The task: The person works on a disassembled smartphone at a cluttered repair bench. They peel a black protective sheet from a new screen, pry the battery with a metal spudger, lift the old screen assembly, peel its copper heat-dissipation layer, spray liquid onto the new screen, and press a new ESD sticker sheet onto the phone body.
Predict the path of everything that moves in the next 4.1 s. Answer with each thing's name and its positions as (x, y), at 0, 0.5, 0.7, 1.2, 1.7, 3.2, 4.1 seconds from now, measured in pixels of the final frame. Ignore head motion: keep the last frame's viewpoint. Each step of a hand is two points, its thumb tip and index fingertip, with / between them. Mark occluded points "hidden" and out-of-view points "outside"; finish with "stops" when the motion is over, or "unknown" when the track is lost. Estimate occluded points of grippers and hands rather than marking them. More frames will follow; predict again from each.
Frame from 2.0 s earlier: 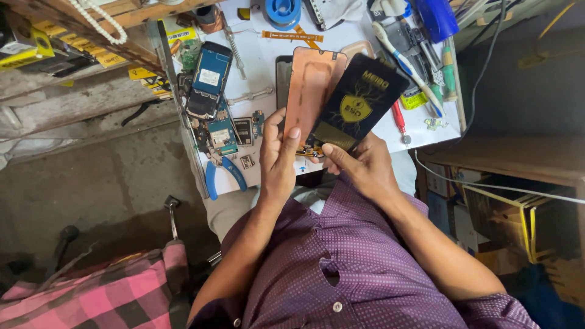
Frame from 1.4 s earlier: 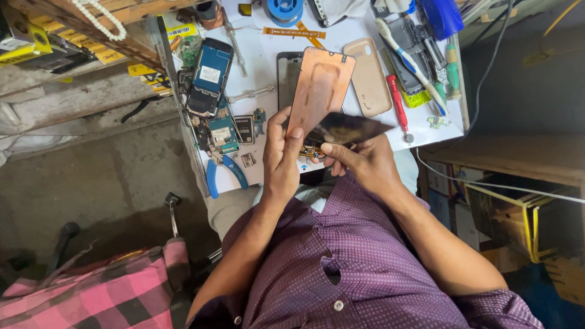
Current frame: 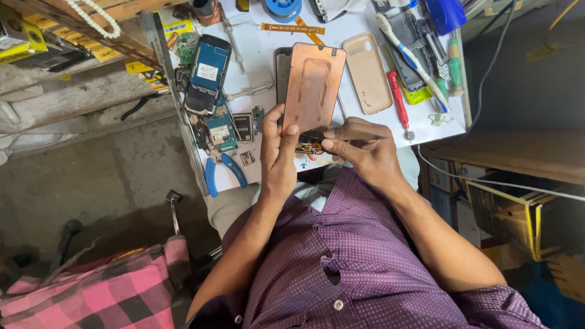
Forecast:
black MEIBO ESD sheet with yellow shield: (336, 135) (360, 101) (362, 102) (353, 129) (364, 96) (347, 103) (353, 101)
left hand: (292, 128)/(288, 106) (288, 126)/(284, 105) (291, 126)/(287, 106) (288, 127)/(283, 107) (296, 127)/(292, 106) (298, 146)/(286, 109) (298, 147)/(285, 111)
right hand: (328, 145)/(327, 138) (335, 142)/(332, 133) (339, 144)/(336, 136) (325, 152)/(325, 150) (335, 142)/(332, 135) (322, 135)/(321, 133) (323, 134)/(320, 129)

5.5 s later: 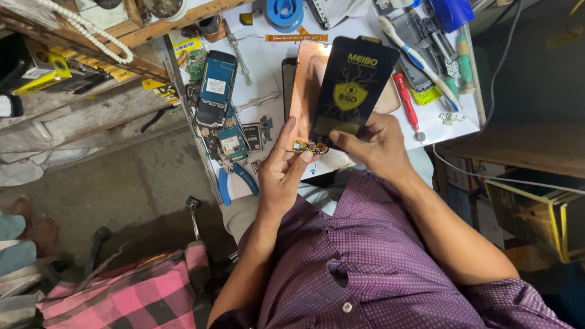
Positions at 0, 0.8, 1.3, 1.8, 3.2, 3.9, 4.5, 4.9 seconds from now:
copper-backed phone screen assembly: (309, 95) (310, 94) (316, 94) (315, 94) (311, 93) (311, 94) (310, 95) (327, 55)
black MEIBO ESD sheet with yellow shield: (352, 90) (351, 99) (353, 112) (352, 116) (351, 102) (351, 104) (344, 100) (334, 98)
left hand: (308, 151)/(291, 117) (306, 152)/(290, 116) (306, 151)/(291, 117) (304, 151)/(289, 116) (298, 144)/(289, 111) (299, 146)/(291, 114) (302, 146)/(295, 113) (304, 145)/(296, 113)
right hand: (337, 134)/(334, 123) (329, 137)/(326, 133) (325, 139)/(325, 130) (323, 140)/(323, 129) (326, 132)/(324, 126) (328, 134)/(324, 126) (323, 133)/(319, 122) (321, 131)/(318, 121)

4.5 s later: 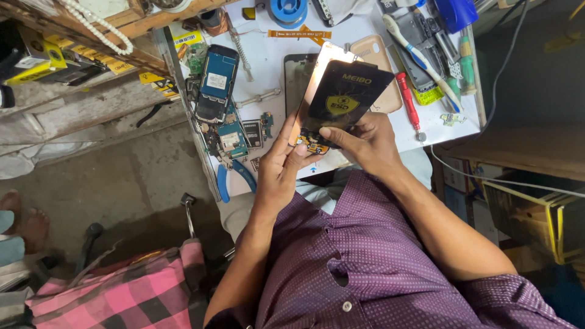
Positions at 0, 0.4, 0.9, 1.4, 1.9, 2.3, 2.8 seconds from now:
copper-backed phone screen assembly: (311, 93) (329, 53) (324, 88) (326, 80) (320, 71) (321, 68) (307, 106)
black MEIBO ESD sheet with yellow shield: (345, 99) (335, 97) (316, 110) (297, 104) (296, 115) (282, 119) (340, 69)
left hand: (302, 144)/(295, 111) (304, 143)/(296, 111) (304, 142)/(300, 115) (303, 140)/(304, 116) (300, 145)/(302, 123) (302, 142)/(304, 131) (297, 143)/(286, 112)
right hand: (323, 131)/(319, 121) (321, 130)/(318, 119) (310, 125)/(307, 109) (301, 123)/(310, 114) (302, 125)/(296, 111) (292, 125)/(286, 109) (359, 103)/(370, 54)

